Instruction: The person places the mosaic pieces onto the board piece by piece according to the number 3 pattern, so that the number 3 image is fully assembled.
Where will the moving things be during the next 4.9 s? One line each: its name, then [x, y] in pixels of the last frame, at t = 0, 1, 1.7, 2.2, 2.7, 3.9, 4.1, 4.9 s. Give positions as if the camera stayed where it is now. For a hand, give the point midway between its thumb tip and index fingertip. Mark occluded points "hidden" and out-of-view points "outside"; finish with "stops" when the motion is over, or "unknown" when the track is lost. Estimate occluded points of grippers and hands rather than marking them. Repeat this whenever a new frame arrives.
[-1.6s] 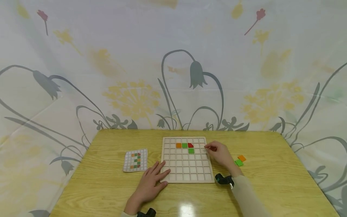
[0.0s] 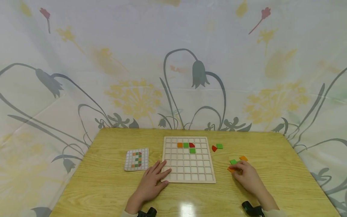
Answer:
orange square tile: [231, 169] [231, 169] [230, 167] [224, 165] [213, 161] [194, 155] stops
right hand: [231, 170] [231, 169] [230, 168] [224, 166] [213, 161] [194, 155] stops

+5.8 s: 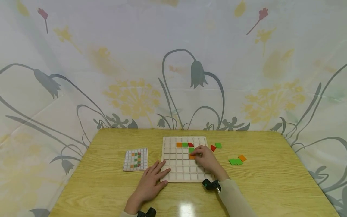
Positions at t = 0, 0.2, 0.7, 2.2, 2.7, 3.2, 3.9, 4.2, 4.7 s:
right hand: [194, 156] [194, 156] [194, 155] [237, 157] [238, 162] [238, 165] stops

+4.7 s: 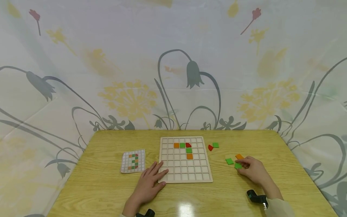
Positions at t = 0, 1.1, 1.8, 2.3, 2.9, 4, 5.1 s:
green square tile: [238, 166] [231, 160] [214, 157] [204, 156] [191, 156] [184, 157] [183, 156]
right hand: [236, 165] [230, 160] [213, 157] [203, 155] [191, 156] [184, 157] [185, 155]

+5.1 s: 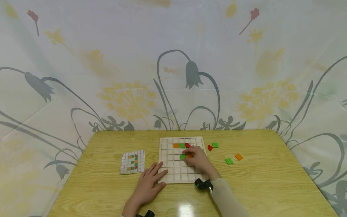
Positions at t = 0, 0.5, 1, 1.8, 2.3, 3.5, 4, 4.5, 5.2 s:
green square tile: [229, 161] [229, 161] [229, 161] [229, 161] [228, 160] [228, 162] [223, 160] [209, 158] [196, 159]
right hand: [185, 156] [190, 152] [201, 152] [221, 155] [229, 157] [227, 161] [221, 159] [208, 158] [195, 159]

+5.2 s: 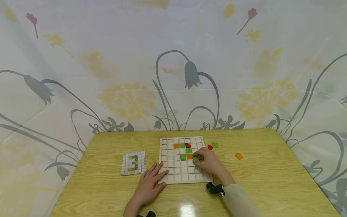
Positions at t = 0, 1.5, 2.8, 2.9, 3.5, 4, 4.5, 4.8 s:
right hand: [195, 159] [191, 161] [194, 157] [196, 156] [211, 147] [212, 148] [210, 149] [211, 151]

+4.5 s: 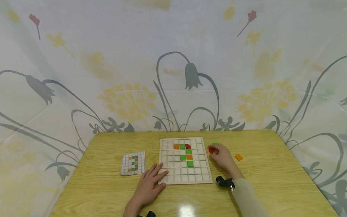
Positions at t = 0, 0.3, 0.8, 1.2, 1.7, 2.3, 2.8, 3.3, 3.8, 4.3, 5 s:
red quarter-circle tile: [211, 150] [212, 152] [212, 153] [213, 152] [214, 153] [208, 156] [197, 165] [192, 170] stops
right hand: [210, 150] [210, 152] [211, 153] [211, 152] [212, 152] [205, 157] [195, 167] [191, 172] [190, 172] [192, 170] [192, 169]

